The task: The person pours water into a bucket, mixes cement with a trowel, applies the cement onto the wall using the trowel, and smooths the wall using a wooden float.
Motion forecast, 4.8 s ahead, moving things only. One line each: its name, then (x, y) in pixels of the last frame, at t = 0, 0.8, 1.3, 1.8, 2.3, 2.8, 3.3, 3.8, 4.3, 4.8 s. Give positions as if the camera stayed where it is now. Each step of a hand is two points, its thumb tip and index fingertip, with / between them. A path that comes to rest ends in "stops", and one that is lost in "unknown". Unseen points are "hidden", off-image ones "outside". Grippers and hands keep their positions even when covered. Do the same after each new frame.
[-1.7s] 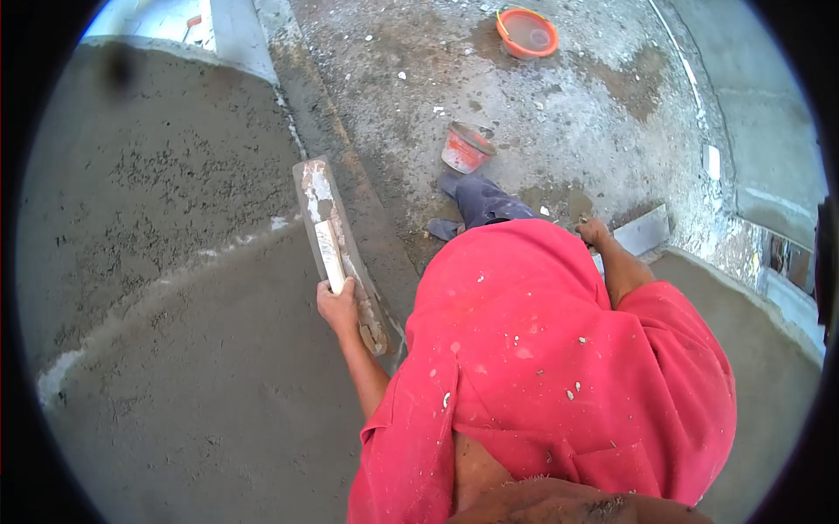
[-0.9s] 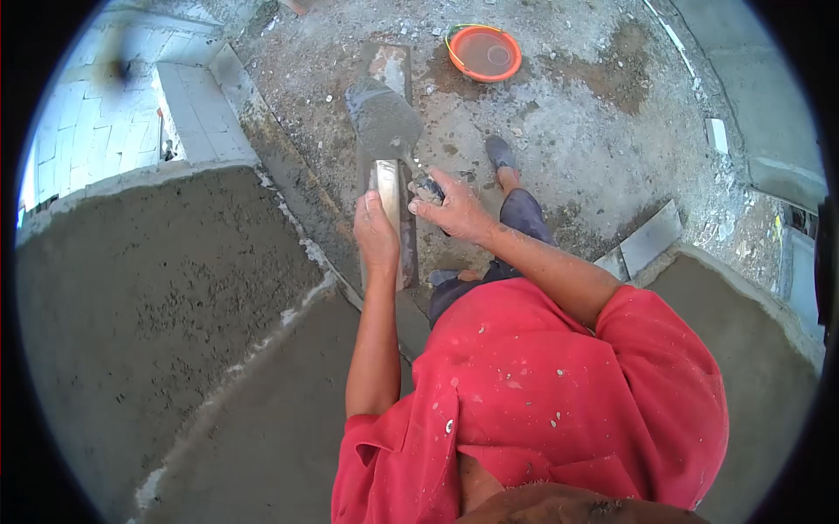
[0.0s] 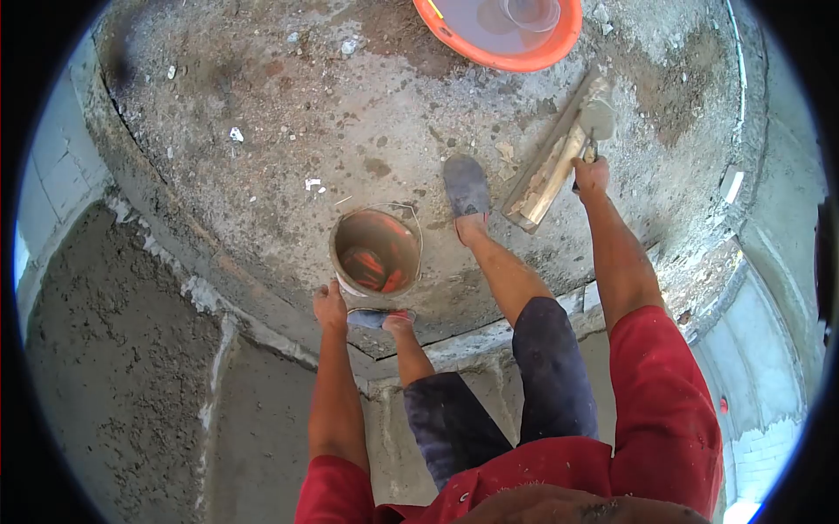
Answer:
metal trowel: (594, 127) (531, 127) (531, 127) (531, 127) (531, 127) (531, 127) (531, 127) (638, 173) hidden hidden
cement-stained bucket with wire handle: (375, 253) (360, 154) (367, 152) (386, 146) (399, 140) (392, 142) (378, 194) (389, 242) (278, 408) (216, 419)
clear plastic cup: (531, 12) (492, 15) (490, 77) (419, 224) (437, 233) (488, 45) (496, 7) outside stops
left hand: (334, 281)/(328, 286) (324, 222)/(365, 201) (330, 211)/(333, 218) (345, 183)/(340, 177) (377, 190)/(376, 182) (376, 194)/(373, 180) (377, 246)/(374, 238) (384, 317)/(384, 301) outside/(308, 507) (259, 496)/(249, 480)
right hand: (571, 160)/(593, 158) outside/(511, 20) (501, 105)/(527, 88) (406, 229)/(429, 207) (416, 223)/(445, 205) (508, 78)/(540, 62) (579, 161)/(585, 161) (592, 186)/(586, 196) (585, 383)/(592, 368) (815, 310)/(761, 143)

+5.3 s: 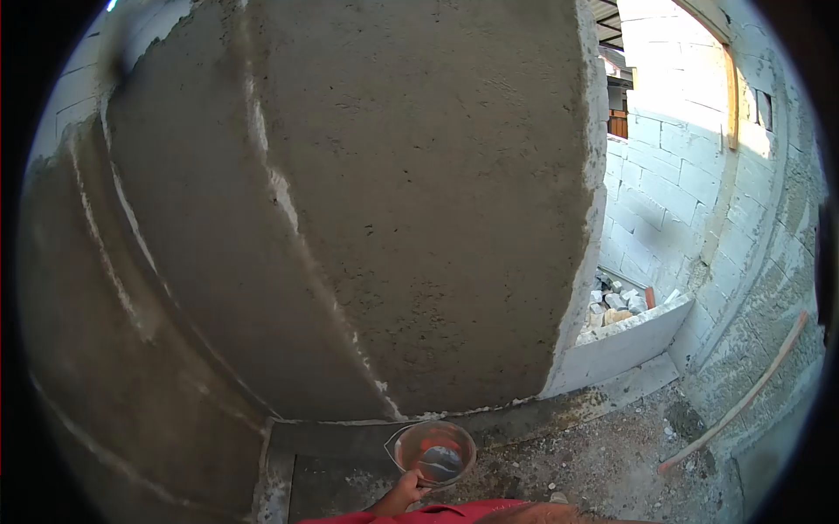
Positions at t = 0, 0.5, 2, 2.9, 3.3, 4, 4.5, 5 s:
metal trowel: (555, 515) (588, 447) (557, 422) (515, 438) (499, 427) (495, 434) (492, 442) (479, 433)
cement-stained bucket with wire handle: (434, 455) (475, 467) (535, 462) stops
left hand: (424, 474)/(427, 472) (487, 495)/(486, 492) (555, 469)/(549, 470) (517, 479)/(524, 479) (522, 476)/(530, 477) stops
right hand: (549, 474)/(552, 470) (611, 446)/(605, 444) (569, 414)/(563, 410) (530, 428)/(523, 424) (514, 427)/(511, 424) (508, 427)/(508, 432) (505, 439)/(500, 435) (484, 435)/(486, 435)

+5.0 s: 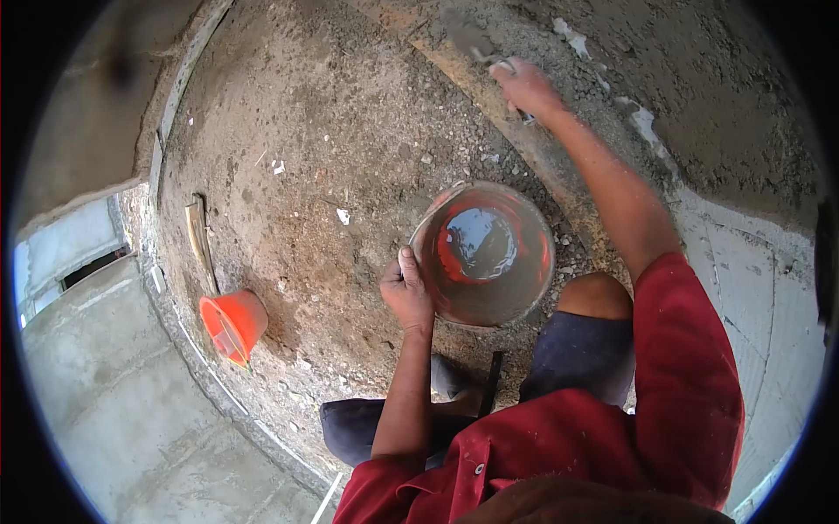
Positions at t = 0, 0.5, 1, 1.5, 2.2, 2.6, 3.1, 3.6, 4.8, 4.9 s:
metal trowel: (472, 45) (446, 23) (459, 144) (582, 223) (613, 162) (627, 175) (626, 208) (645, 271) (677, 320) (682, 336)
cement-stained bucket with wire handle: (481, 254) (482, 256) (450, 290) (402, 247) (504, 230) (511, 225) (506, 229) stops
left hand: (407, 251)/(416, 278) (405, 250)/(416, 275) (358, 298)/(386, 287) (312, 284)/(332, 261) (416, 225)/(436, 216) (428, 213)/(446, 209) (423, 225)/(439, 220) stops
right hand: (489, 69)/(498, 78) (464, 55)/(467, 42) (519, 168)/(504, 154) (601, 285)/(609, 262) (620, 180)/(630, 174) (636, 215)/(645, 202) (630, 282)/(646, 264) (627, 303)/(635, 296) (649, 323)/(652, 322) (664, 325)/(664, 325)

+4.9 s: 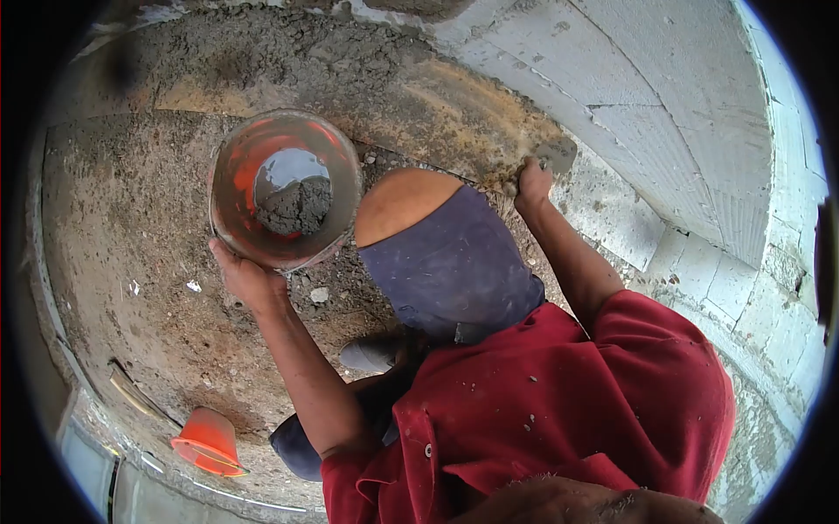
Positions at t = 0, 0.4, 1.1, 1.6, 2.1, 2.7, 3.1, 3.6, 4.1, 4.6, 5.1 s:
metal trowel: (554, 153) (423, 94) (352, 81) (298, 90) (280, 90) (421, 135) (341, 45) (280, 110) (498, 103) (300, 33) (313, 29)
cement-stained bucket with wire handle: (285, 190) (283, 197) (283, 201) (283, 197) (283, 199) (282, 191) (280, 181) (284, 172) stops
left hand: (211, 239)/(230, 224) (210, 253)/(228, 230) (211, 256)/(229, 231) (208, 251)/(227, 228) (210, 252)/(228, 228) (209, 244)/(225, 220) (208, 235)/(225, 211) (209, 219)/(226, 197) stops
right hand: (525, 156)/(529, 158) (445, 161)/(451, 137) (391, 86)/(395, 71) (336, 93)/(341, 83) (314, 98)/(323, 90) (469, 137)/(466, 123) (364, 52)/(378, 36) (353, 124)/(349, 94) (526, 130)/(528, 114) (302, 38)/(315, 27) (338, 38)/(343, 25)

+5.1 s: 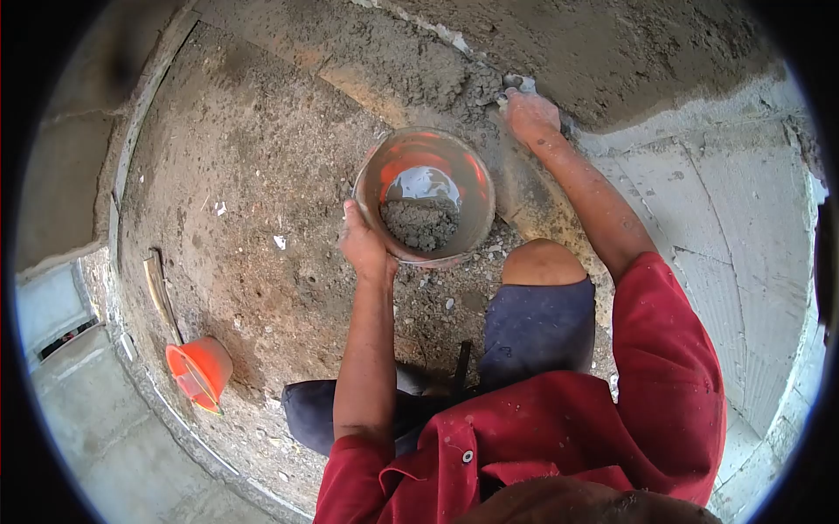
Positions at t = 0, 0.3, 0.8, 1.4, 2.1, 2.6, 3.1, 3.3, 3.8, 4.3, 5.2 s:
metal trowel: (488, 89) (495, 91) (487, 105) (446, 84) (427, 174) (516, 170) (469, 94) (469, 100) (533, 168) (528, 131) (440, 118)
right hand: (505, 109)/(511, 98) (533, 119)/(528, 108) (530, 154)/(531, 135) (457, 97)/(474, 92) (496, 204)/(489, 179) (540, 187)/(545, 172) (492, 111)/(507, 101) (507, 132)/(517, 114) (570, 208)/(578, 193) (546, 156)/(556, 143) (498, 163)/(501, 141)

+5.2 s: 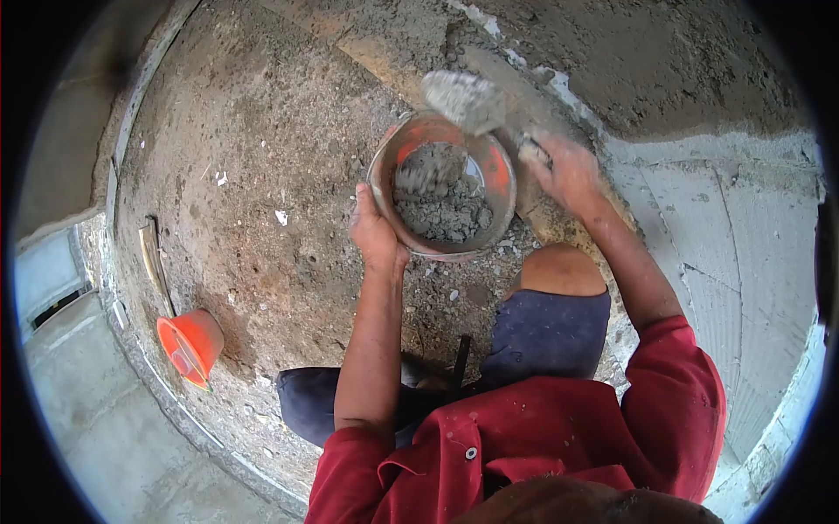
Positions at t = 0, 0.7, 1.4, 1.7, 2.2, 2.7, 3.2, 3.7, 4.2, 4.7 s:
metal trowel: (469, 103) (491, 103) (502, 63) (432, 147) (338, 191) (381, 243) (323, 215) (399, 214) (367, 236) (366, 253)
cement-stained bucket with wire handle: (442, 185) (442, 184) (439, 187) (389, 220) (373, 228) (369, 232) (376, 233) (366, 234) (369, 228) (366, 234)
left hand: (358, 187)/(382, 177) (359, 187)/(381, 179) (355, 188)/(379, 181) (306, 223)/(329, 216) (301, 231)/(322, 230) (306, 224)/(328, 232) (315, 220)/(335, 230) (310, 223)/(325, 229) (303, 225)/(324, 226) (300, 232)/(322, 234)
right hand: (526, 159)/(531, 136) (534, 130)/(535, 131) (537, 108)/(547, 90) (525, 151)/(505, 124) (400, 185)/(393, 171) (402, 253)/(403, 230) (360, 218)/(355, 209) (424, 226)/(430, 206) (389, 236)/(397, 225) (390, 242)/(393, 237)

